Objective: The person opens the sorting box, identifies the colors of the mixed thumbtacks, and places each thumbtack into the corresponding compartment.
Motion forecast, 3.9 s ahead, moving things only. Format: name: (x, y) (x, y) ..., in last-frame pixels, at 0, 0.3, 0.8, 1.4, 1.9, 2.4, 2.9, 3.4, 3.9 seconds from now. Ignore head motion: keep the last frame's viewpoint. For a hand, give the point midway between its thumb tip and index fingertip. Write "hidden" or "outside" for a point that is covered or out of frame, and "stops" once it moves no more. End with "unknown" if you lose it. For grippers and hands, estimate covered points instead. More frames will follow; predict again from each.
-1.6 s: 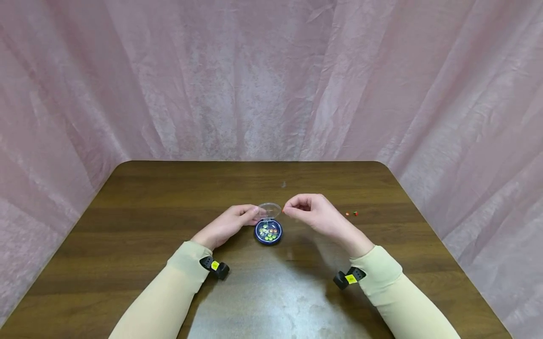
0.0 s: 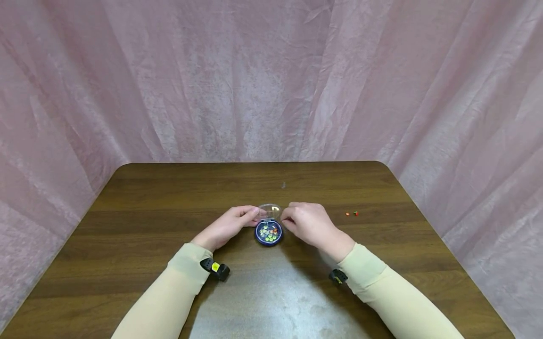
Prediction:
red thumbtack: (347, 214) (347, 214) (347, 214) hidden hidden (324, 210) (320, 203) (316, 209) hidden
right hand: (283, 220) (324, 208) (351, 212) (349, 215) (345, 213) (321, 211) (319, 208) (315, 214) unknown

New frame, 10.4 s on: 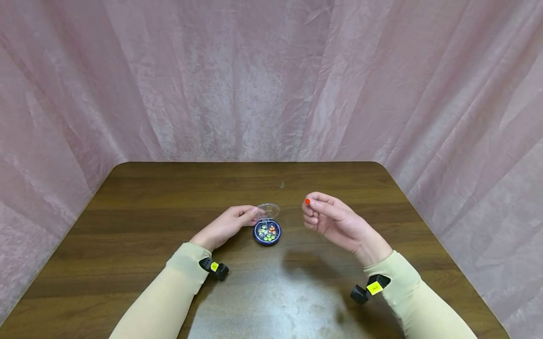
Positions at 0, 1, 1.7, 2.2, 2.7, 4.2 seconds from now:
red thumbtack: (307, 202) (277, 227) hidden hidden hidden hidden
right hand: (306, 206) (277, 226) (282, 224) (330, 215) (351, 216) (348, 217)

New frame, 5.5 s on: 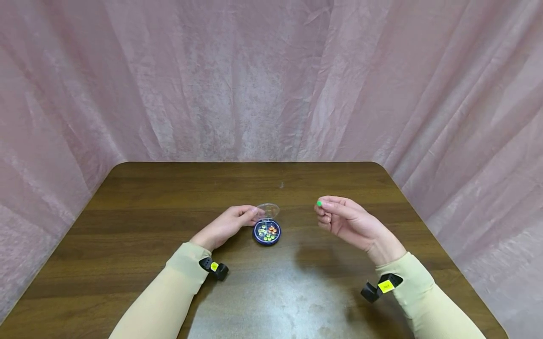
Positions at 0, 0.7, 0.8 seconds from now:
green thumbtack: (319, 203) (300, 218) hidden
right hand: (319, 207) (297, 223) unknown

